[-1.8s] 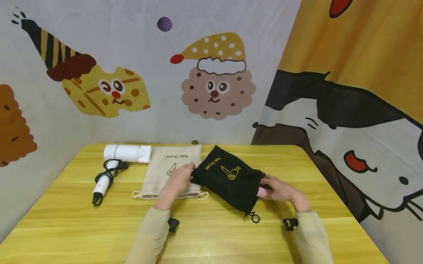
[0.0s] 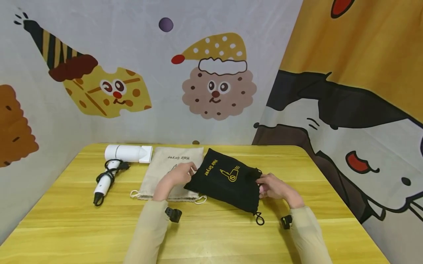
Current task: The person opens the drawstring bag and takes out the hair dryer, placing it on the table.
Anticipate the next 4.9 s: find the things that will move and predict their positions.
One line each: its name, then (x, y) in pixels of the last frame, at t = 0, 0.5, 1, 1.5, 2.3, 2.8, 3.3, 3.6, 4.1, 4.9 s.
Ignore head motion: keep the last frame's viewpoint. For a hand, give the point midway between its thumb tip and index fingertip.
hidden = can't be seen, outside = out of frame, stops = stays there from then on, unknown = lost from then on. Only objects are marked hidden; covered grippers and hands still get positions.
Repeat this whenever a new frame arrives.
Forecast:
left hand: (194, 174) (216, 159) (217, 158) (215, 160) (209, 156) (205, 156) (211, 159) (220, 174) (220, 190) (212, 184)

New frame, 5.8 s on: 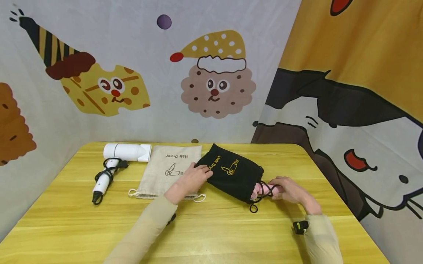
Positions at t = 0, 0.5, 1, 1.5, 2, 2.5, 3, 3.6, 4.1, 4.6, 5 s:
black drawstring bag: (231, 173) (231, 173) (230, 173) (227, 174) (230, 172) (228, 167) (226, 164) (228, 169) (229, 170) (230, 170) (235, 173)
pink hair dryer: (259, 191) (258, 192) (258, 196) (258, 195) (260, 197) (265, 198) (270, 195) (271, 172) (279, 160) (285, 159) (285, 159)
left hand: (209, 177) (207, 175) (207, 173) (234, 191) (235, 192) (231, 184) (227, 179) (228, 187) (226, 189) (227, 192) (225, 194)
right hand: (271, 193) (273, 196) (276, 199) (276, 199) (281, 203) (287, 206) (294, 205) (292, 189) (294, 181) stops

